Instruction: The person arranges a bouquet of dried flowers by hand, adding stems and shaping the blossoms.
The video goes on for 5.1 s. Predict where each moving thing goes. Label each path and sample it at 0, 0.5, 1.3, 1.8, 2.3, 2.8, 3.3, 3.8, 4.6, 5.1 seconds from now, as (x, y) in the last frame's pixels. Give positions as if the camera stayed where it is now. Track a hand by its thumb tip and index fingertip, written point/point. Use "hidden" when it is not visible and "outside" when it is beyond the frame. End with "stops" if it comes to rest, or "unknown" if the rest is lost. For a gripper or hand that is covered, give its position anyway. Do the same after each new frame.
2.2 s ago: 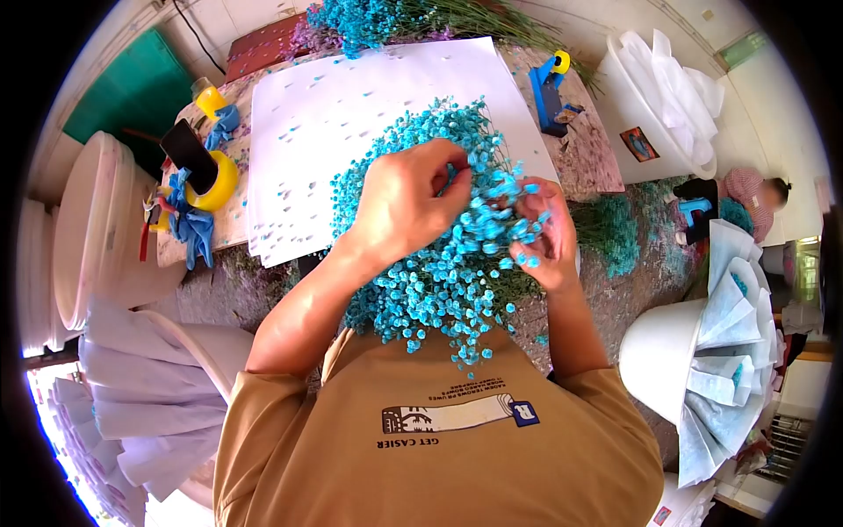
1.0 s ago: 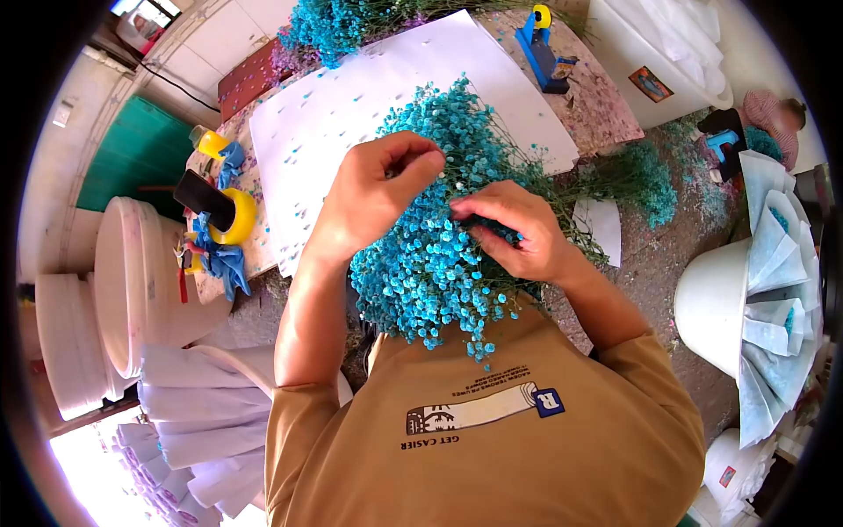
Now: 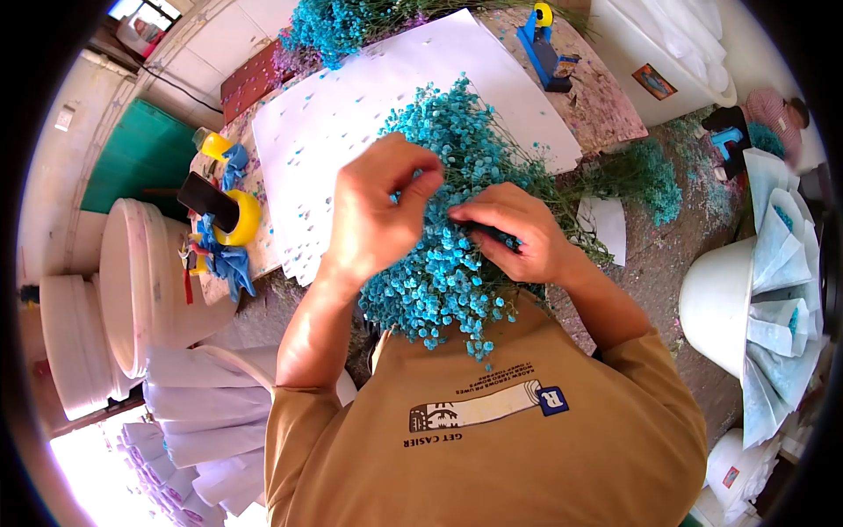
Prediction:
bouquet of blue dried baby's breath: (445, 215) (420, 221) (423, 208) (434, 218) (430, 218) (433, 218) (443, 220) (437, 219) (435, 222) (446, 221)
left hand: (429, 176)/(431, 173) (298, 257)/(295, 257) (477, 343)/(490, 314) (441, 158)/(436, 147) (440, 169)/(442, 155) (457, 154)/(454, 152) (375, 129)/(380, 142) (425, 160)/(422, 153) (449, 193)/(448, 173) (426, 172)/(424, 171)
right hand: (481, 233)/(462, 213) (516, 181)/(494, 112) (503, 136)/(492, 124) (502, 153)/(493, 132) (507, 164)/(493, 139) (505, 161)/(492, 143) (504, 157)/(501, 138) (505, 157)/(502, 138) (508, 154)/(506, 135) (513, 158)/(510, 134)

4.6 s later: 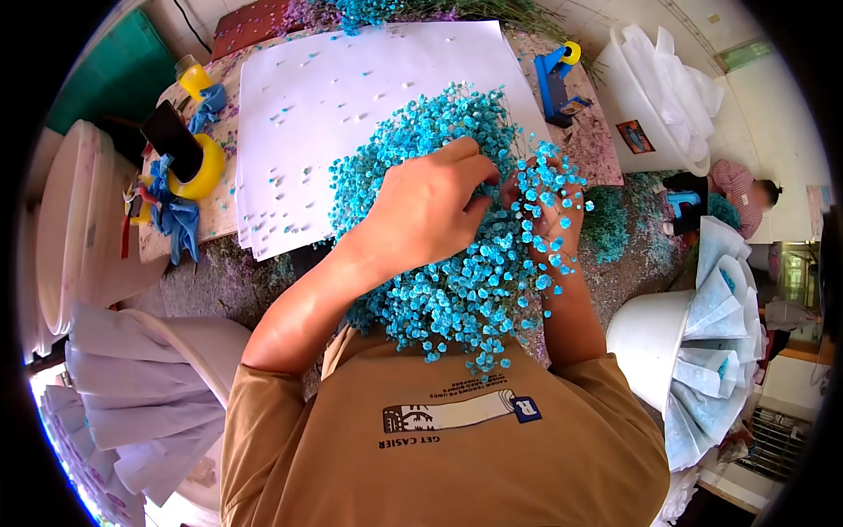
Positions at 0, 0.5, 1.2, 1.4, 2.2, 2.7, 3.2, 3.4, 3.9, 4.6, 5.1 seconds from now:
bouquet of blue dried baby's breath: (448, 224) (449, 225) (456, 220) (460, 216) (464, 223) (463, 225) (457, 217) (450, 222) (435, 230) (438, 173) (427, 182)
left hand: (482, 200)/(489, 181) (478, 175)/(477, 173) (506, 214)/(514, 203) (515, 220)/(513, 209) (501, 220)/(502, 221) (501, 245)/(496, 235) (508, 276)/(504, 270) (388, 305)/(380, 305) (383, 320)/(365, 280) (277, 166)/(267, 132) (431, 304)/(438, 273)
right hand: (533, 177)/(531, 158) (536, 182)/(534, 158) (532, 189)/(526, 159) (528, 179)/(522, 160) (531, 179)/(530, 157) (529, 175)/(525, 158) (535, 182)/(533, 152) (558, 191)/(553, 143) (500, 206)/(498, 159) (513, 212)/(533, 156) (502, 179)/(524, 138)

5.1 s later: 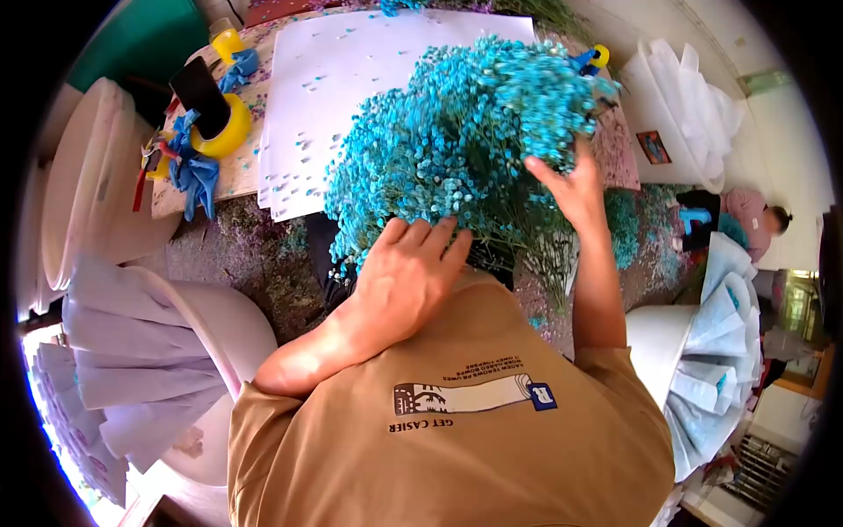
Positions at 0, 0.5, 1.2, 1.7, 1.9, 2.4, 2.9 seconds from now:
bouquet of blue dried baby's breath: (461, 152) (461, 157) (466, 166) (451, 154) (446, 155) (454, 168) (471, 163)
left hand: (455, 270)/(464, 239) (447, 270)/(449, 242) (414, 220)/(420, 210) (417, 234)/(417, 230) (404, 230)/(403, 231) (431, 90)/(439, 100) (462, 113)/(454, 107)
right hand: (531, 159)/(555, 124) (510, 239)/(507, 217) (456, 266)/(447, 252) (454, 265)/(444, 250) (453, 263)/(443, 247) (466, 258)/(458, 238) (524, 120)/(516, 96)

